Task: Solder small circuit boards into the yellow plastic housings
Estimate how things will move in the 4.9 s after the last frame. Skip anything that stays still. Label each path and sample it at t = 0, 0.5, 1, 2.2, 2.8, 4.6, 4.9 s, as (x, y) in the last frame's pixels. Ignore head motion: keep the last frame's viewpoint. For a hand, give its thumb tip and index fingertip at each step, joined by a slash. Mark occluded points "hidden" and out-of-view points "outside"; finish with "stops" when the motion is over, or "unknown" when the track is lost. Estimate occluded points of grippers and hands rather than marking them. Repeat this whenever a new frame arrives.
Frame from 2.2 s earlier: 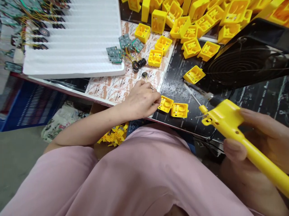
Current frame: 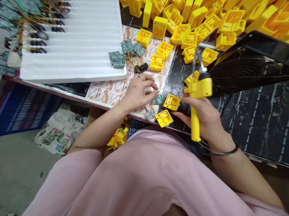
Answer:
yellow soldering gun: (200, 89) (238, 119) (203, 118) (214, 116) (199, 117) (216, 118) (205, 121)
left hand: (156, 91)/(157, 90) (165, 94)/(165, 96) (166, 96)/(164, 98) (163, 82)/(161, 83) (166, 96)/(163, 97) (164, 95)/(162, 96) (168, 99)/(163, 98)
right hand: (177, 113)/(181, 100) (252, 136)/(255, 110) (200, 126)/(210, 127) (210, 124)/(219, 120) (195, 124)/(207, 129) (211, 125)/(235, 116) (201, 129)/(218, 122)

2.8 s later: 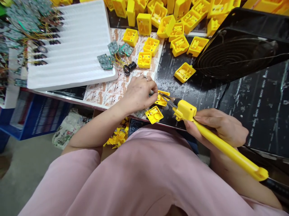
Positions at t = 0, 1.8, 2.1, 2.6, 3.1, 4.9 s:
yellow soldering gun: (186, 111) (204, 111) (191, 114) (195, 113) (197, 112) (206, 116)
small green circuit board with wires: (152, 94) (149, 100) (150, 96) hidden hidden hidden
left hand: (155, 92)/(153, 94) (152, 91)/(152, 92) (157, 95)/(153, 94) (155, 93)/(153, 96) (155, 94)/(153, 96) (154, 100)/(153, 101)
right hand: (183, 119)/(194, 123) (201, 118)/(222, 107) (189, 124)/(202, 115) (191, 122)/(201, 115) (195, 121)/(203, 113) (205, 130)/(213, 125)

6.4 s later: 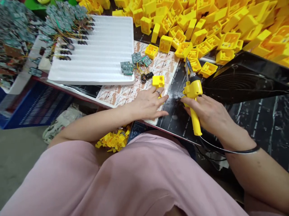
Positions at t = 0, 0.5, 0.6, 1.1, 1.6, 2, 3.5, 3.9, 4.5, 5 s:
yellow soldering gun: (194, 90) (194, 103) (197, 105) (181, 104) (186, 103) (185, 104) hidden (196, 138) (195, 134) (200, 134)
yellow plastic housing: (160, 98) (167, 113) stops
yellow plastic housing: (186, 103) (181, 116) (180, 119) hidden hidden hidden (180, 120) stops
small green circuit board with wires: hidden (145, 61) (146, 62) (147, 62) (145, 85) (144, 105) hidden hidden hidden hidden
left hand: (167, 112)/(165, 96) (165, 98)/(164, 87) (154, 64)/(147, 61) (151, 54)/(144, 51) unknown
right hand: (188, 105)/(182, 99) (180, 121)/(181, 111) (176, 124)/(179, 113) (164, 119)/(165, 112) (167, 118)/(170, 108) (166, 121)/(169, 109) unknown

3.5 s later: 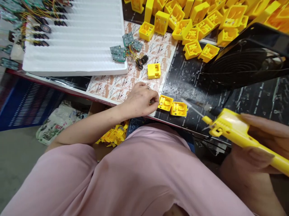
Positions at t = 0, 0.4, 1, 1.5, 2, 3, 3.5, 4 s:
yellow soldering gun: hidden (197, 126) (196, 122) (202, 122) (204, 117) (190, 118) (220, 105) (208, 99)
left hand: (156, 102)/(155, 104) (157, 103)/(155, 104) (157, 102)/(154, 103) (157, 101)/(154, 103) (159, 100)/(155, 105) (160, 96)/(157, 100) (160, 97)/(157, 99) (128, 66)/(130, 66)

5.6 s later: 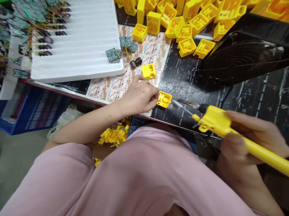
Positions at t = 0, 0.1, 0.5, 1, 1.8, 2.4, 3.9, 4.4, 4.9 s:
yellow soldering gun: (216, 121) (200, 120) (190, 120) (198, 115) (197, 113) (197, 113) (203, 108) (210, 107) (213, 109)
left hand: (155, 98)/(153, 102) (155, 98)/(153, 102) (155, 99)/(152, 101) (155, 99)/(151, 101) (152, 97)/(150, 99) (155, 96)/(150, 98) (156, 90)/(155, 92) (163, 95)/(164, 87) (130, 107)/(133, 100)
right hand: (220, 131)/(228, 113) (200, 126)/(207, 112) (191, 126)/(196, 131) (201, 128)/(204, 131) (195, 124)/(223, 111) (193, 122)/(218, 110) (194, 117)/(207, 118) (204, 118)/(216, 109) (204, 116)/(233, 108)

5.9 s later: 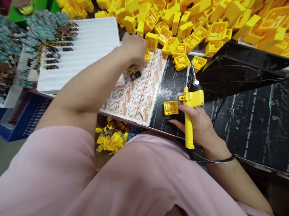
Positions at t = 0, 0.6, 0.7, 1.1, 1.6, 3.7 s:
yellow soldering gun: (193, 99) (192, 104) (194, 106) (191, 107) (172, 102) hidden
yellow plastic housing: (171, 108) (169, 116) (168, 117) (168, 117) (164, 117) (170, 116)
yellow plastic housing: (147, 55) (157, 117) (154, 115) stops
small green circuit board with wires: hidden (126, 60) (126, 60) (131, 59) (130, 28) hidden
left hand: (151, 66)/(146, 53) (159, 120)/(165, 103) (151, 103)/(152, 87) (128, 54)/(126, 47) (130, 29)/(134, 8) (146, 111)/(146, 113)
right hand: (172, 120)/(177, 107) (173, 123)/(177, 111) (171, 125)/(177, 112) (168, 124)/(173, 113) (156, 122)/(156, 112) unknown

